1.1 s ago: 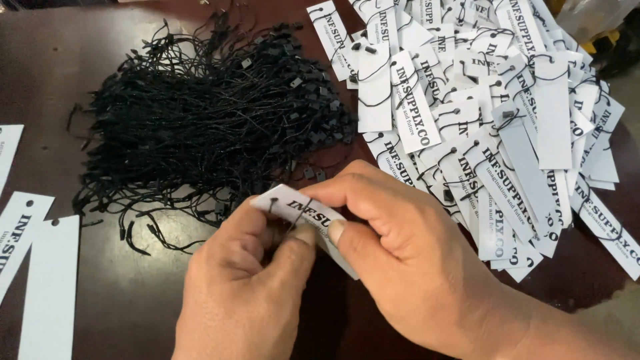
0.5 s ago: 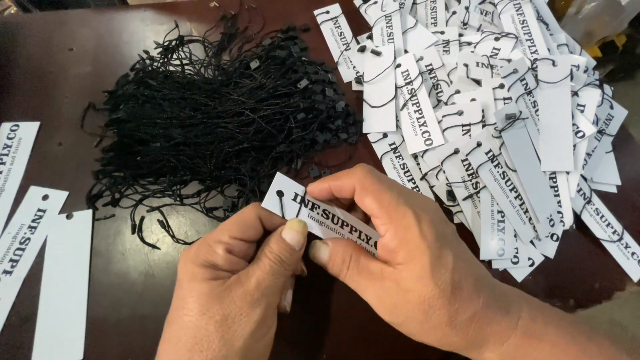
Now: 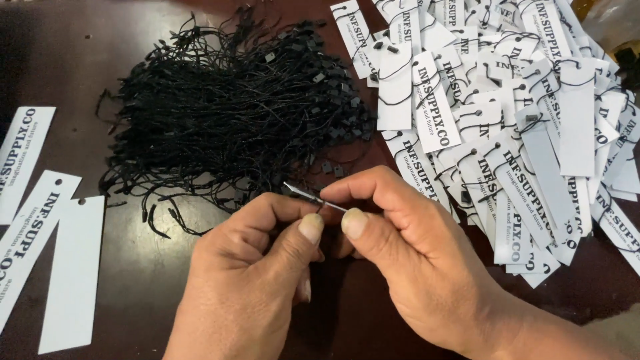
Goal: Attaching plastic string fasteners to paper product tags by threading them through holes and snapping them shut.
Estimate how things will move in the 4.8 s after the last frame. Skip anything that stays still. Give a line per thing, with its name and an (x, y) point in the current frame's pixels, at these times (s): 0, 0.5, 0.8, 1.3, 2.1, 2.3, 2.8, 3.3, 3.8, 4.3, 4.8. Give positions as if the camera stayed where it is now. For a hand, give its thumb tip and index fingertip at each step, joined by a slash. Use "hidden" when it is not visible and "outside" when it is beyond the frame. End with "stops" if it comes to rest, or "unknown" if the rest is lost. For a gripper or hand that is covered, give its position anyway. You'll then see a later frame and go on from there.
white printed paper tag with black string fastener: (340, 209) (354, 218) (340, 215) (342, 231) (340, 216) (332, 222) (350, 212) (346, 216) (335, 215) (334, 221) (331, 219)
left hand: (316, 218)/(325, 232) (322, 197)/(328, 213) (312, 206)/(312, 228) (322, 215)/(314, 240) (328, 228)/(322, 246) (327, 227)/(322, 239) (342, 206)/(343, 213) (327, 214)/(326, 226) (321, 214)/(319, 232) (319, 230)/(315, 236) (324, 227)/(326, 234)
right hand: (347, 215)/(326, 210) (351, 237)/(341, 209) (343, 250)/(341, 205) (351, 242)/(340, 207) (340, 234)/(332, 180) (329, 260)/(323, 188) (356, 232)/(336, 195) (355, 237)/(347, 185) (343, 248)/(346, 184) (337, 252)/(340, 190) (347, 232)/(337, 210)

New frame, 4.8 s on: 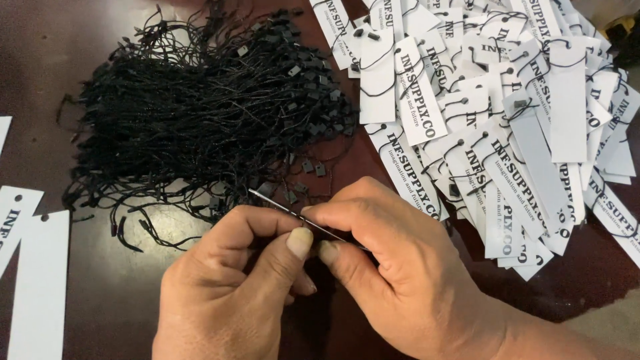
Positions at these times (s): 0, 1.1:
left hand: (306, 231)/(308, 238) (314, 229)/(294, 229)
right hand: (325, 239)/(313, 216) (335, 248)/(321, 241)

